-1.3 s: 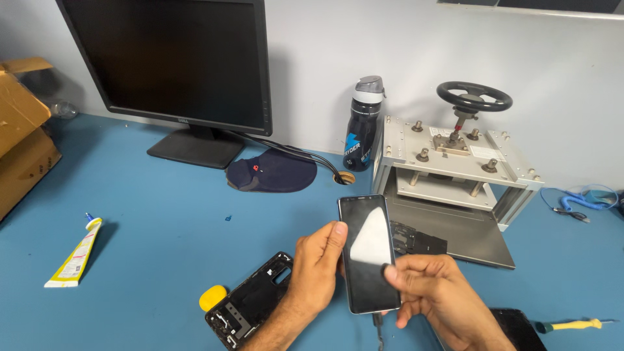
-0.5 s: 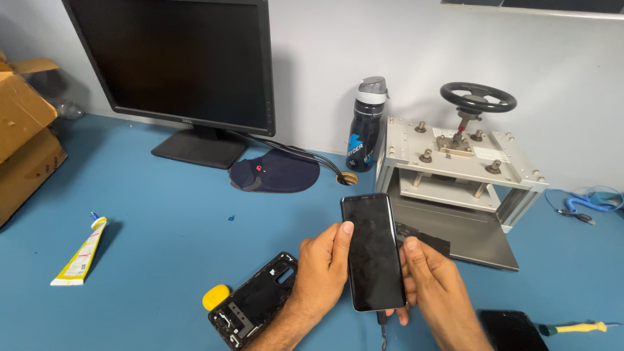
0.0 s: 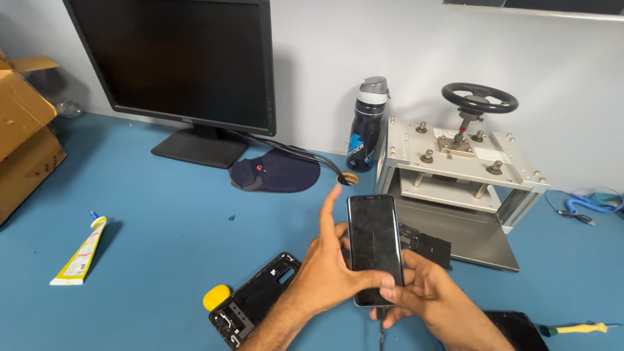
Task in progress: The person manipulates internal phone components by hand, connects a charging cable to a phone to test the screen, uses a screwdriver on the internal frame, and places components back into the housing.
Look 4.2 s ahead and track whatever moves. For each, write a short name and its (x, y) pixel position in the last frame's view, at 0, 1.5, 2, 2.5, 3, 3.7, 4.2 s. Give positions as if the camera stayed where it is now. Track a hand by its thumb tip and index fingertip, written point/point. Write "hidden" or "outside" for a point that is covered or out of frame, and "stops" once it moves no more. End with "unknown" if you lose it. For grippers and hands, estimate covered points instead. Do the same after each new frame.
left hand: (390, 275)/(338, 187) (379, 261)/(354, 192) (374, 245)/(351, 197) (366, 236)/(350, 198) (360, 232)/(350, 197) stops
right hand: (379, 286)/(370, 261) (388, 277)/(374, 268) (396, 255)/(375, 270) (398, 254)/(373, 271) stops

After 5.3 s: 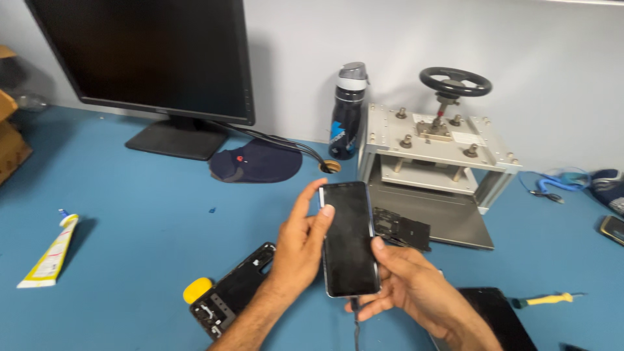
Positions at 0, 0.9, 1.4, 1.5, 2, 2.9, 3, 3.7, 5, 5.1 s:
smartphone with open back: (349, 239) (350, 235) (356, 235) (354, 235) (349, 233) (342, 217) (342, 217) (344, 219) stops
black charging cable: (355, 312) (365, 307) (364, 304) (363, 303) (360, 299) (389, 263) (389, 263) (387, 265) stops
left hand: (330, 210)/(323, 182) (331, 210)/(326, 181) (359, 232)/(330, 175) (359, 233)/(329, 177) (343, 216)/(320, 176) (346, 253)/(340, 186) (348, 252)/(338, 181) (346, 244)/(341, 190) (325, 205)/(344, 198) (324, 206)/(342, 198)
right hand: (377, 238)/(349, 269) (372, 260)/(355, 270) (363, 269)/(349, 265) (363, 269)/(351, 270) (361, 267)/(346, 262) (349, 265)/(382, 210) (348, 265)/(385, 213) (350, 269)/(384, 214) (346, 268)/(384, 217) (345, 269)/(384, 220)

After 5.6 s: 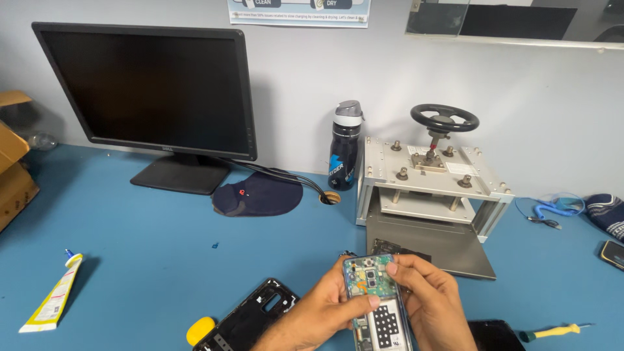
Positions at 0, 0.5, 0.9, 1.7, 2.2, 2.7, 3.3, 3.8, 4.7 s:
smartphone with open back: (377, 307) (380, 314) (366, 314) (362, 314) (363, 312) (367, 293) (363, 289) (354, 297) (360, 312)
yellow screwdriver with green cap: (554, 331) (554, 331) (554, 331) (554, 331) (554, 331) (554, 331) (554, 331) (554, 331) (447, 244)
left hand: (376, 299)/(376, 273) (381, 314)/(375, 275) (382, 298)/(370, 282) (378, 298)/(363, 282) (380, 296)/(368, 276) (374, 292)/(352, 231) (370, 288)/(357, 235) (363, 297)/(356, 245) (365, 322)/(382, 281)
right hand: (397, 267)/(385, 263) (398, 273)/(391, 274) (394, 277)/(395, 281) (389, 282)/(387, 287) (403, 276)/(390, 281) (400, 276)/(392, 262) (397, 268)/(378, 256) (424, 270)/(413, 254) (462, 239)/(462, 226)

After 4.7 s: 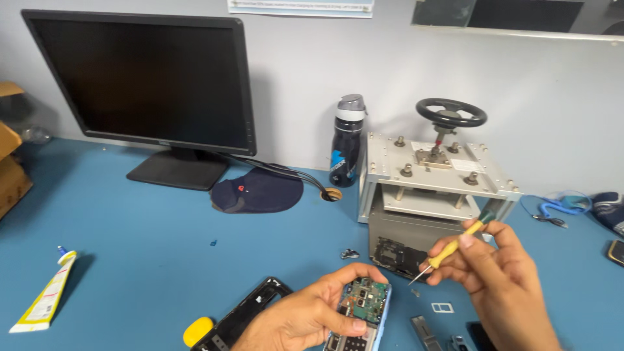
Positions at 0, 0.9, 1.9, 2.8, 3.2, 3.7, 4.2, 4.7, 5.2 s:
smartphone with open back: (359, 320) (355, 326) (363, 314) stops
yellow screwdriver with green cap: (450, 249) (411, 266) (417, 272) (420, 274) (428, 270) (427, 275) (429, 277) stops
left hand: (363, 331)/(381, 286) (360, 336)/(380, 292) (370, 317)/(381, 250) (369, 313)/(356, 236) (374, 313)/(359, 237) (374, 314)/(360, 240) (373, 314)/(351, 237) (373, 316)/(355, 240) (374, 314)/(348, 237)
right hand: (465, 243)/(465, 229) (419, 258)/(414, 241) (393, 294)/(409, 282) (396, 291)/(412, 279) (400, 296)/(419, 278) (398, 296)/(419, 282) stops

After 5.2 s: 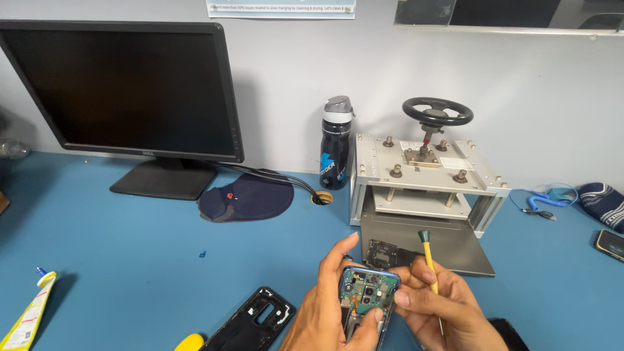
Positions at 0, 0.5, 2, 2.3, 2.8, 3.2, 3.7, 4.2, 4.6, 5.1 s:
smartphone with open back: (367, 311) (372, 314) (350, 298) (354, 284) (332, 272) (332, 277) (340, 278) (332, 271) (304, 262) (306, 261)
yellow screwdriver with green cap: (432, 272) (433, 272) (514, 278) stops
black inner cover plate: (394, 255) (394, 255) (394, 255) (394, 255) (394, 263) (400, 265) (377, 281) (403, 268) (381, 300) (384, 278)
black charging cable: hidden hidden hidden hidden (337, 337) (330, 340) (347, 342) (345, 335) (324, 318) (324, 319)
left hand: (376, 315)/(345, 237) (378, 318)/(355, 242) (351, 278)/(324, 235) (348, 281)/(354, 265) (328, 269)/(335, 261) (336, 275)/(340, 262) (357, 276)/(353, 275) (351, 270)/(346, 271) (315, 252)/(319, 253) (318, 255)/(322, 258)
right hand: (402, 298)/(423, 280) (401, 297)/(423, 279) (375, 313)/(369, 290) (373, 299)/(376, 268) (410, 273)/(417, 236) (417, 263)/(417, 250) (401, 287)/(399, 281) (408, 277)/(408, 264) (406, 302)/(389, 287) (412, 283)/(403, 265)

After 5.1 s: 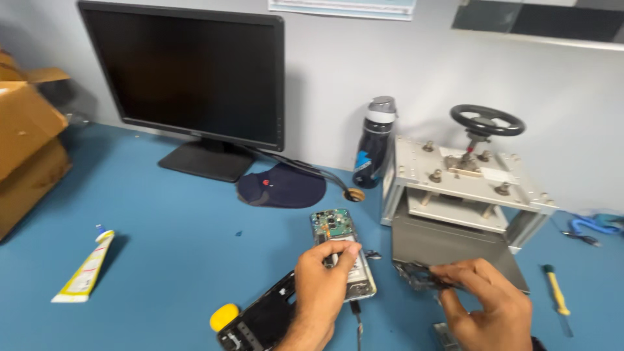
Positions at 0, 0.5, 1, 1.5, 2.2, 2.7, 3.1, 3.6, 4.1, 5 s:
smartphone with open back: (343, 253) (374, 275) (356, 264) (366, 268) (379, 271) (373, 260) (333, 243) (323, 245) (369, 266) (381, 275)
black inner cover plate: (425, 278) (426, 298) (409, 302) (427, 293) (426, 294) (424, 286) (400, 316) (398, 318) (424, 294) (429, 294)
black charging cable: (357, 311) (374, 338) (367, 325) (379, 329) (378, 338) (367, 319) (359, 304) (349, 304) (386, 331) (395, 340)
left hand: (356, 249)/(358, 253) (389, 280)/(385, 276) (370, 263)/(369, 260) (391, 287)/(382, 276) (398, 289)/(389, 285) (390, 280)/(386, 278) (351, 254)/(352, 245) (343, 252)/(343, 245) (392, 296)/(384, 288) (395, 297)/(392, 290)
right hand: (445, 290)/(439, 271) (438, 290)/(425, 283) (428, 307)/(417, 291) (438, 285)/(435, 280) (419, 305)/(419, 281) (418, 294)/(427, 269) (424, 318)/(414, 304) (419, 327)/(411, 311) (433, 294)/(423, 281) (436, 282)/(427, 280)

